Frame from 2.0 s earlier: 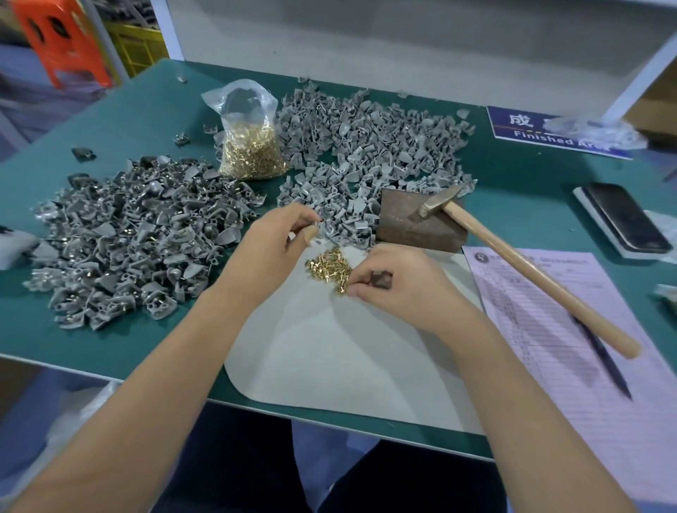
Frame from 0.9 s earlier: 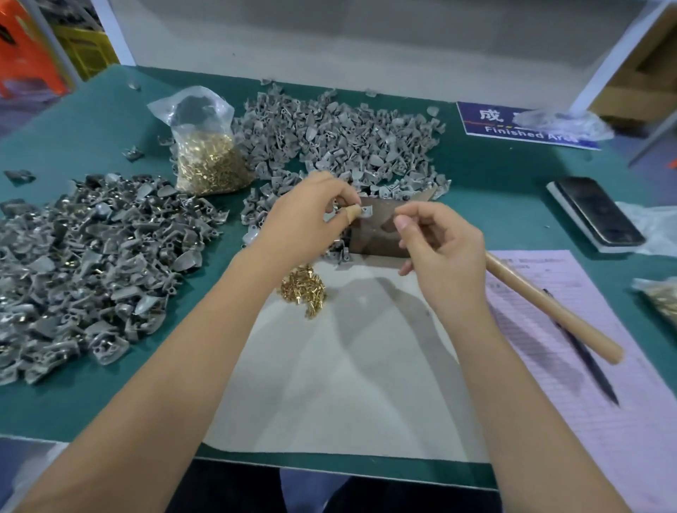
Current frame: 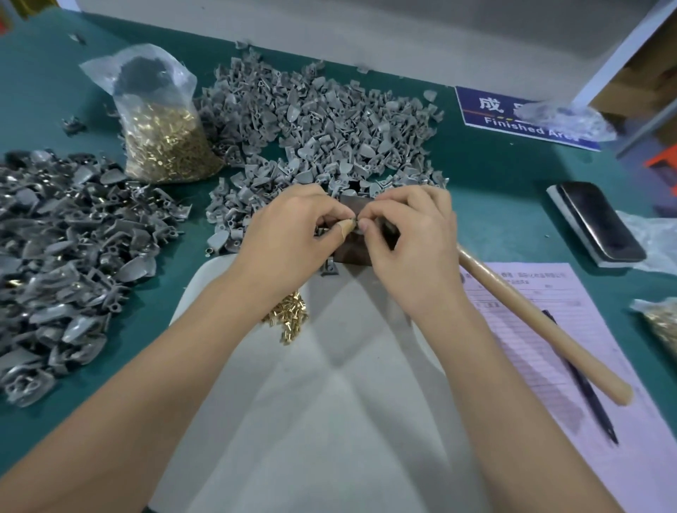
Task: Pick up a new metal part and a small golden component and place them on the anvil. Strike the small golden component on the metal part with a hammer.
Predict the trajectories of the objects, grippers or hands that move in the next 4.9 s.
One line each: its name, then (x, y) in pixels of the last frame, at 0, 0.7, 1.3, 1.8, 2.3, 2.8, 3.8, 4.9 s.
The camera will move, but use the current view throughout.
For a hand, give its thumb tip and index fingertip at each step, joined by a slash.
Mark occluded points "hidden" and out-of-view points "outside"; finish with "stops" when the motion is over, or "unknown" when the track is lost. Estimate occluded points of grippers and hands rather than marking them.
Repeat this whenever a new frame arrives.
wooden-handled hammer: (502, 291) (502, 291) (502, 291) (502, 291) (502, 291) (505, 291) (499, 299) (479, 302)
right hand: (367, 221)/(361, 220) (367, 215)/(357, 224) (365, 216)/(357, 217) (365, 214)/(357, 227) (369, 215)/(358, 224) (432, 251)/(463, 271) (422, 225)/(426, 224) (429, 227)/(430, 230)

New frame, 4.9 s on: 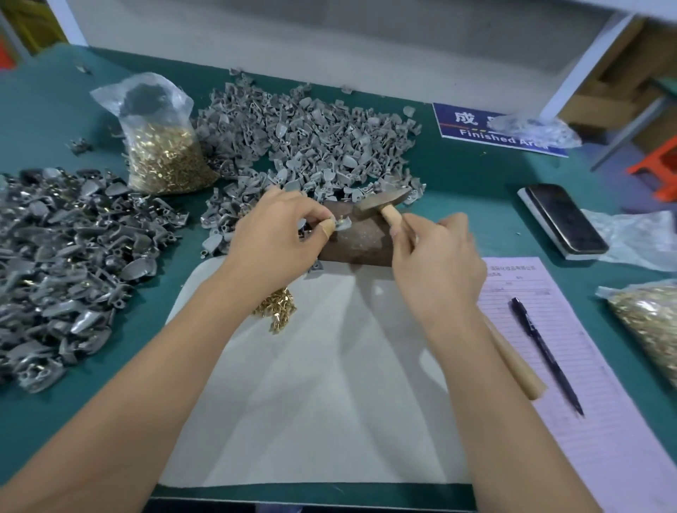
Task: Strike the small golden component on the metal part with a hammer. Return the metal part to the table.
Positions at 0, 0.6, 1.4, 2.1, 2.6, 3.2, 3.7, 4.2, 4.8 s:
small gray metal part: (341, 224) (165, 319) (54, 305) hidden hidden hidden hidden hidden hidden
small gray metal part: hidden hidden hidden hidden hidden hidden (316, 267) (326, 239) (351, 228)
small golden rivet: hidden hidden hidden hidden (295, 308) (346, 266) (340, 255) (339, 245) (366, 230)
left hand: (332, 219)/(333, 223) (151, 324)/(159, 318) (42, 326)/(36, 316) (263, 302)/(263, 279) (268, 317)/(280, 296) (275, 304)/(282, 286) (313, 266)/(317, 261) (322, 242)/(319, 239) (346, 226)/(351, 215)
right hand: (403, 224)/(405, 228) (179, 306)/(174, 312) (106, 273)/(89, 283) (276, 345)/(286, 304) (302, 309)/(297, 305) (348, 271)/(350, 273) (353, 263)/(337, 255) (352, 252)/(337, 240) (373, 236)/(367, 228)

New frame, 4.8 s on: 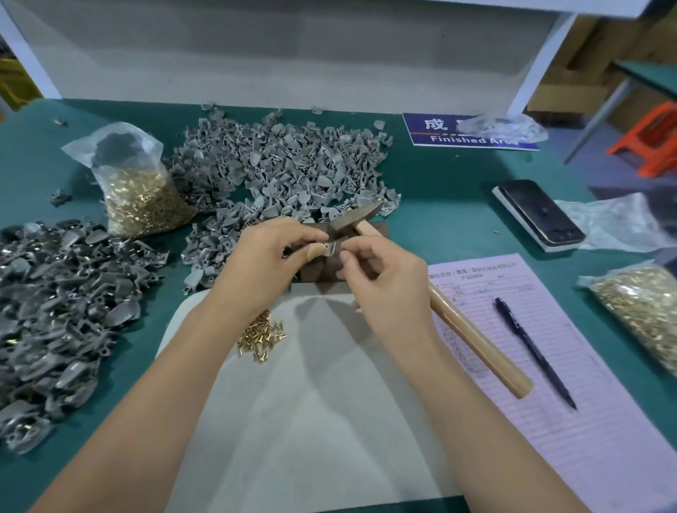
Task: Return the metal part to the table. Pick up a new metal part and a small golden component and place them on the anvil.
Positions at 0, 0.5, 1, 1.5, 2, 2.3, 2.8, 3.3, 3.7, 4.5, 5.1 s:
wooden-handled hammer: (439, 301) (439, 301) (439, 301) (439, 301) (439, 301) (439, 301) (439, 301) (439, 301) (438, 297) (429, 278) (433, 285)
small golden rivet: (342, 250) (320, 246) (321, 247) (322, 248) (322, 248) (321, 248) (321, 247) (324, 251) (327, 245) (320, 243) (319, 243)
left hand: (322, 248)/(326, 236) (313, 250)/(315, 244) (314, 250)/(312, 240) (319, 247)/(318, 246) (315, 248)/(314, 243) (317, 248)/(312, 242) (317, 246)/(314, 244) (316, 250)/(316, 245) (316, 245)/(314, 244) (310, 243)/(308, 241) (311, 244)/(306, 238)
right hand: (349, 254)/(341, 248) (328, 248)/(322, 249) (323, 241)/(320, 251) (331, 248)/(325, 257) (327, 241)/(322, 250) (329, 240)/(326, 235) (331, 244)/(321, 254) (332, 242)/(329, 231) (376, 239)/(388, 241) (369, 224)/(365, 203) (365, 230)/(360, 209)

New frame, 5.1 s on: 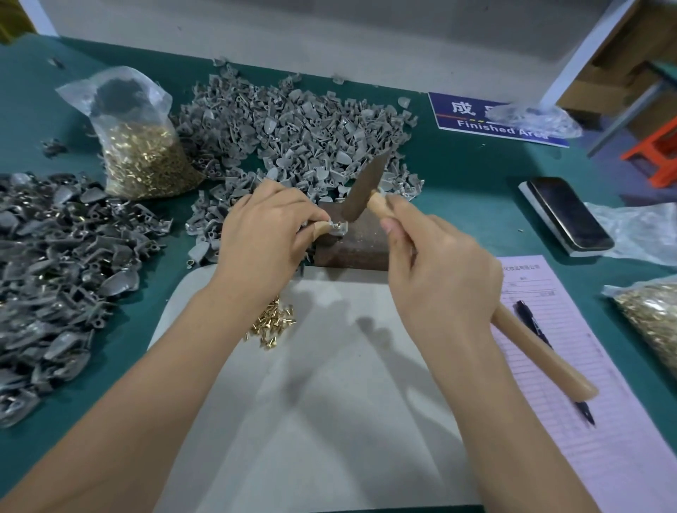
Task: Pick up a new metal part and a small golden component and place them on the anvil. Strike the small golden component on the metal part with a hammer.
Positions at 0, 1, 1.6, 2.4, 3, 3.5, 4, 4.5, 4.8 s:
wooden-handled hammer: (469, 286) (470, 303) (460, 290) (459, 303) stops
small gray metal part: (337, 228) (337, 228) (337, 228) (304, 250) (43, 301) (75, 273) hidden hidden hidden
left hand: (329, 226)/(324, 219) (327, 222)/(323, 219) (328, 224)/(324, 219) (293, 254)/(293, 250) (32, 326)/(28, 317) (68, 308)/(47, 269) (225, 312)/(237, 295) (267, 261)/(270, 236) (290, 230)/(283, 194)
right hand: (395, 216)/(390, 193) (404, 230)/(407, 205) (394, 222)/(395, 191) (315, 237)/(329, 251) (65, 298)/(51, 293) (154, 261)/(141, 263) (280, 320)/(279, 301) (290, 303)/(294, 303) (293, 288)/(296, 290)

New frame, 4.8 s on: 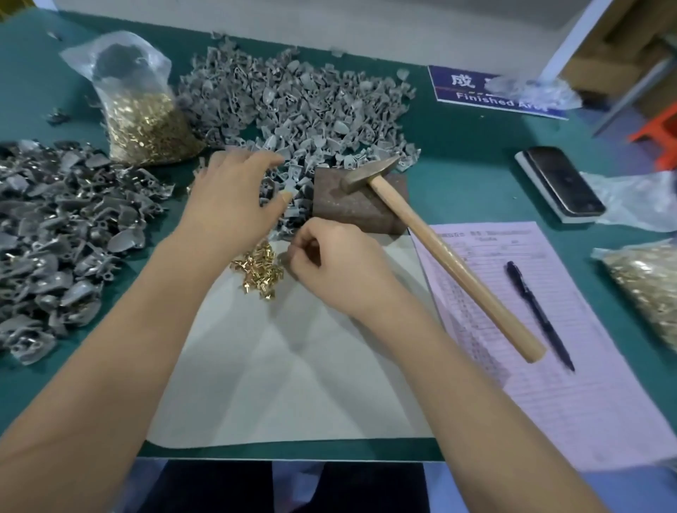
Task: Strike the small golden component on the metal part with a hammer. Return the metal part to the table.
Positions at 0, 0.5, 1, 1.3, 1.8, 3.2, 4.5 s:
small gray metal part: hidden hidden (304, 191) (305, 174) (313, 175) (286, 163) (308, 182)
left hand: (287, 192)/(280, 158) (290, 194)/(297, 180) (295, 196)/(304, 177) (300, 177)/(306, 160) (314, 186)/(306, 161) (281, 168)/(283, 158) (299, 187)/(304, 175)
right hand: (290, 246)/(294, 249) (305, 245)/(302, 239) (309, 245)/(301, 238) (325, 209)/(315, 203) (343, 195)/(333, 187) (366, 194)/(354, 189) (316, 244)/(313, 243)

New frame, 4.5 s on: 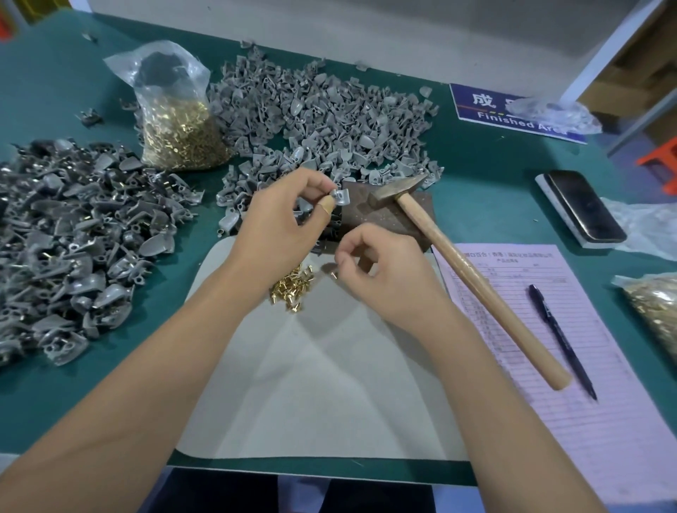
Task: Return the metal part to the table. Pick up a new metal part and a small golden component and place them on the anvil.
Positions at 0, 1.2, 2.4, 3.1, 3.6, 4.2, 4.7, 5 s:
wooden-handled hammer: (476, 283) (476, 283) (476, 283) (476, 283) (476, 283) (481, 280) (504, 254) (508, 263)
small gray metal part: (340, 197) (357, 215) (353, 216) (355, 215) (357, 215) (367, 212) stops
small golden rivet: (336, 263) (381, 193) (354, 210) (355, 209) (358, 211) (368, 209) stops
left hand: (330, 201)/(337, 190) (346, 210)/(347, 207) (349, 212)/(350, 210) (350, 209)/(350, 208) (352, 209)/(349, 210) (358, 203)/(357, 204) (364, 202)/(364, 202) (354, 207)/(366, 194)
right hand: (343, 258)/(341, 257) (391, 192)/(383, 186) (361, 203)/(355, 209) (365, 209)/(354, 217) (371, 213)/(360, 222) (412, 205)/(423, 206) (425, 191)/(432, 184) (431, 188)/(427, 192)

